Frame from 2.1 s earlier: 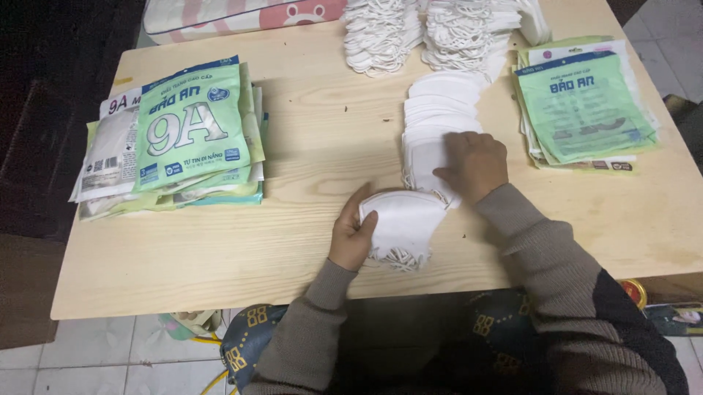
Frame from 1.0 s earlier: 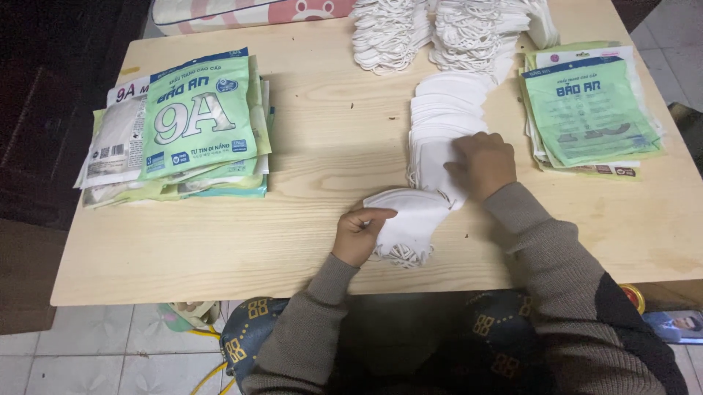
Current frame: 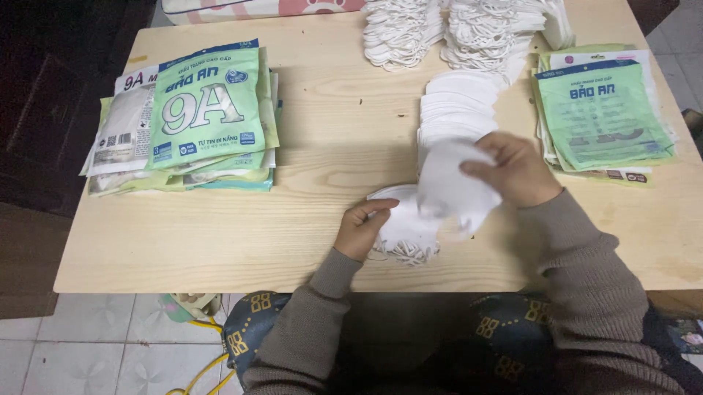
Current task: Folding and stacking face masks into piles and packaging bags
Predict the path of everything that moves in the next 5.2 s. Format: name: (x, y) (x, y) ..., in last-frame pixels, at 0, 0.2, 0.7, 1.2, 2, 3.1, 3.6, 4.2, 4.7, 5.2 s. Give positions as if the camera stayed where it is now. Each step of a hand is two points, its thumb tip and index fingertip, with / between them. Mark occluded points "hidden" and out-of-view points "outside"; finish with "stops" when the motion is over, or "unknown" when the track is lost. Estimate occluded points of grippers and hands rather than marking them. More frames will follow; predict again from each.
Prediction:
white folded face mask: (455, 184) (425, 219) (415, 221) (415, 221) (416, 221) hidden hidden hidden hidden hidden
white folded face mask: hidden (446, 160) (446, 160) (446, 160) (446, 165) (414, 222) (419, 197) (418, 223) (415, 220) (410, 218)
white folded face mask: hidden hidden hidden hidden hidden (446, 159) (446, 159) (446, 159) (446, 159) (461, 164)
left hand: (387, 210)/(396, 201) (381, 196)/(391, 201) (384, 201)/(392, 199) (387, 204)/(393, 202) (386, 202)/(394, 202) (375, 197)/(392, 209) (376, 194)/(391, 201) (386, 206)/(394, 204) stops
right hand: (458, 170)/(469, 153) (424, 203)/(425, 192) (444, 167)/(448, 151) (461, 168)/(470, 144) (473, 147)/(476, 142) (422, 195)/(420, 188) (445, 172)/(444, 165) (423, 196)/(420, 191) (462, 166)/(470, 144) (490, 143)/(495, 133)

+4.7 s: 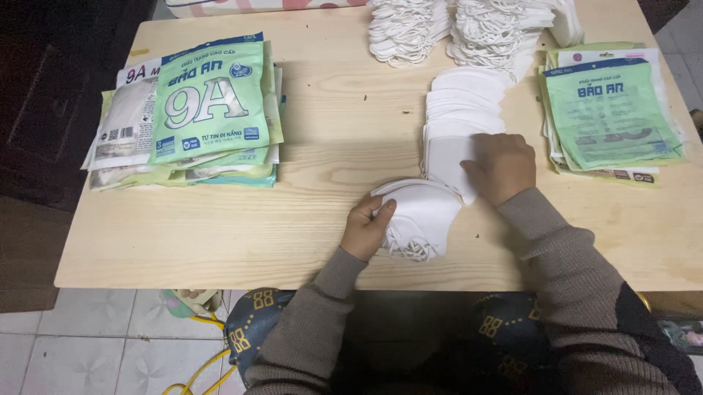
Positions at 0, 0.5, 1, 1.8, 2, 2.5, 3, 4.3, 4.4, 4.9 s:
white folded face mask: (451, 161) (471, 159) (421, 211) (419, 215) (419, 215) (417, 216) (413, 222) hidden hidden hidden
white folded face mask: hidden hidden (455, 149) (455, 149) (455, 149) (451, 152) (443, 177) (409, 210) (409, 210) (416, 211)
left hand: (392, 200)/(397, 194) (391, 200)/(396, 190) (385, 193)/(394, 184) (387, 195)/(396, 187) (387, 196)/(395, 187) (388, 196)/(395, 187) (385, 193)/(391, 185) (382, 189)/(393, 187) (385, 192)/(395, 187) (386, 194)/(392, 185)
right hand: (467, 162)/(475, 140) (497, 139)/(503, 129) (433, 187)/(431, 182) (472, 160)/(485, 130) (473, 158)/(486, 124) (469, 160)/(482, 138) (466, 158)/(464, 156) (423, 212)/(425, 198) (423, 213)/(424, 200) (474, 154)/(484, 126)

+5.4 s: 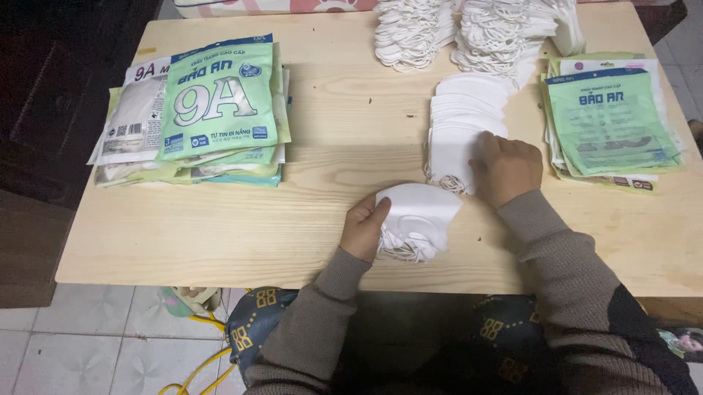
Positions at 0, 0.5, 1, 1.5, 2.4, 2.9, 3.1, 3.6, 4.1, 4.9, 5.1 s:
white folded face mask: (454, 155) (453, 159) (422, 207) (418, 213) (420, 216) (420, 215) (420, 216) (421, 216) (422, 217) hidden hidden
white folded face mask: hidden hidden (464, 146) (464, 146) (454, 157) (451, 157) (451, 158) (453, 158) (454, 157) (422, 218) (423, 215)
left hand: (387, 197)/(393, 188) (387, 197)/(394, 189) (385, 196)/(393, 189) (388, 195)/(395, 188) (392, 211)/(406, 202) (392, 210)/(405, 201) (392, 209)/(405, 200) (392, 209)/(404, 200) (392, 210)/(405, 201) (394, 202)/(400, 205) (389, 201)/(395, 200)
right hand: (482, 163)/(487, 140) (487, 151)/(488, 142) (445, 190)/(444, 190) (446, 176)/(447, 168) (490, 157)/(486, 142) (477, 157)/(489, 144) (476, 159)/(485, 146) (477, 159)/(482, 151) (483, 158)/(485, 156) (438, 201)/(436, 198) (440, 179)/(442, 169)

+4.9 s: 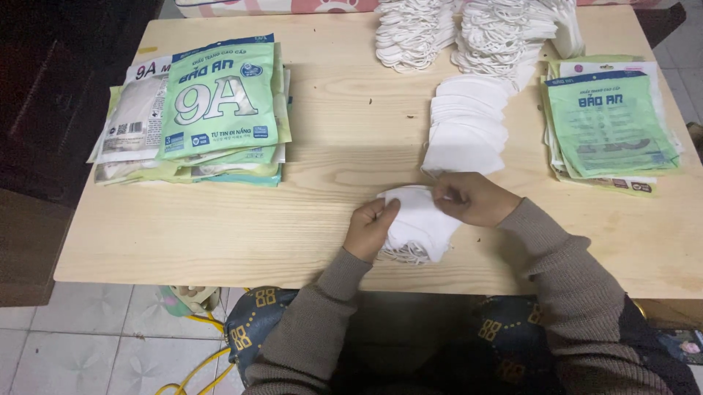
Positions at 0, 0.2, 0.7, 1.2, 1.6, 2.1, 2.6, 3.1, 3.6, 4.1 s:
white folded face mask: (462, 150) (462, 150) (454, 154) (437, 199) (420, 210) (423, 215) (422, 214) hidden hidden hidden
white folded face mask: hidden hidden hidden (462, 145) (462, 145) (462, 145) (464, 135) (424, 209) stops
left hand: (394, 202)/(401, 205) (390, 202)/(395, 200) (394, 201)/(400, 190) (382, 193)/(394, 186) (383, 192)/(395, 185) (389, 196)/(398, 188) (388, 196)/(398, 191) (383, 195)/(397, 192) (389, 193)/(399, 186) (389, 195)/(399, 189)
right hand: (439, 202)/(437, 199) (441, 180)/(443, 170) (478, 152)/(486, 136) (450, 178)/(448, 170) (435, 195)/(435, 191) (470, 157)/(483, 129) (500, 124)/(506, 121) (444, 185)/(443, 182) (457, 151)/(457, 151) (469, 155)/(492, 114)

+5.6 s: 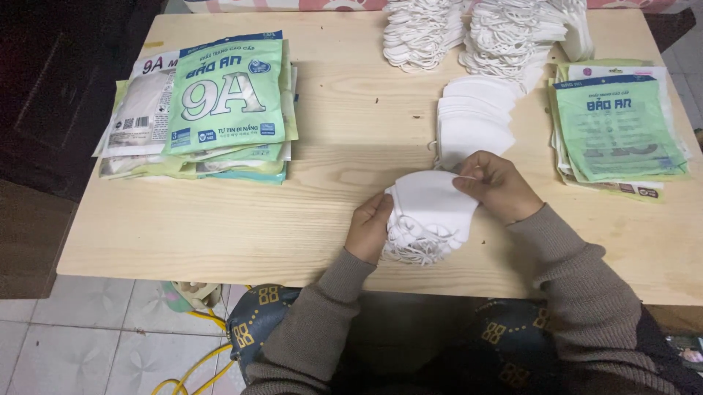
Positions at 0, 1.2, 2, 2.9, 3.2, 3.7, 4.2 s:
white folded face mask: (473, 137) (473, 137) (473, 137) (457, 179) (433, 201) (457, 182) (426, 205)
left hand: (389, 192)/(403, 190) (383, 189)/(401, 189) (400, 203)/(396, 184) (401, 198)/(410, 194) (392, 187)/(411, 188) (394, 195)/(397, 188) (387, 192)/(395, 184)
right hand: (454, 182)/(457, 175) (451, 187)/(452, 183) (481, 157)/(503, 123) (488, 159)/(497, 144) (462, 183)/(466, 172) (490, 165)/(496, 157) (451, 186)/(454, 183)

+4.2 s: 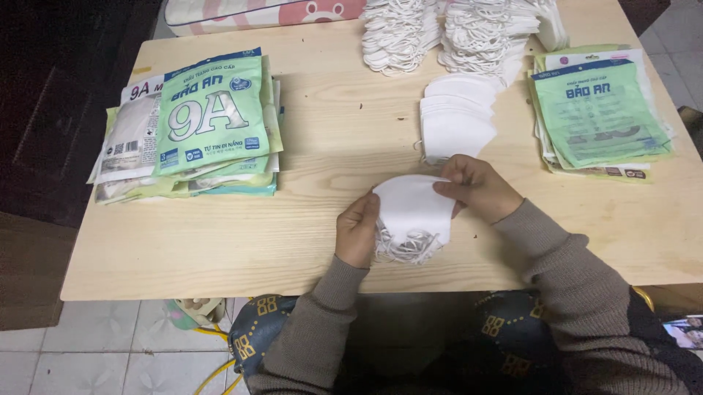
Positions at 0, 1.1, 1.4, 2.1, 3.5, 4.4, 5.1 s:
stack of white face masks: (411, 227) (465, 153) (463, 143) (461, 149) stops
white folded face mask: (414, 206) (360, 193) (397, 212) (405, 219) hidden hidden hidden
white folded face mask: hidden hidden hidden (454, 150) (410, 217) (406, 214) hidden
white folded face mask: hidden hidden hidden hidden (467, 151) (454, 155) (416, 211)
left hand: (374, 196)/(382, 188) (326, 188)/(334, 187) (371, 199)/(378, 193) (379, 201)/(386, 198) (376, 199)/(387, 197) (380, 198)/(387, 190) (376, 195)/(386, 188)
right hand: (437, 186)/(441, 182) (466, 152)/(475, 114) (466, 148)/(474, 112) (468, 156)/(471, 129) (411, 210)/(414, 197) (474, 159)/(478, 128) (421, 193)/(422, 186)

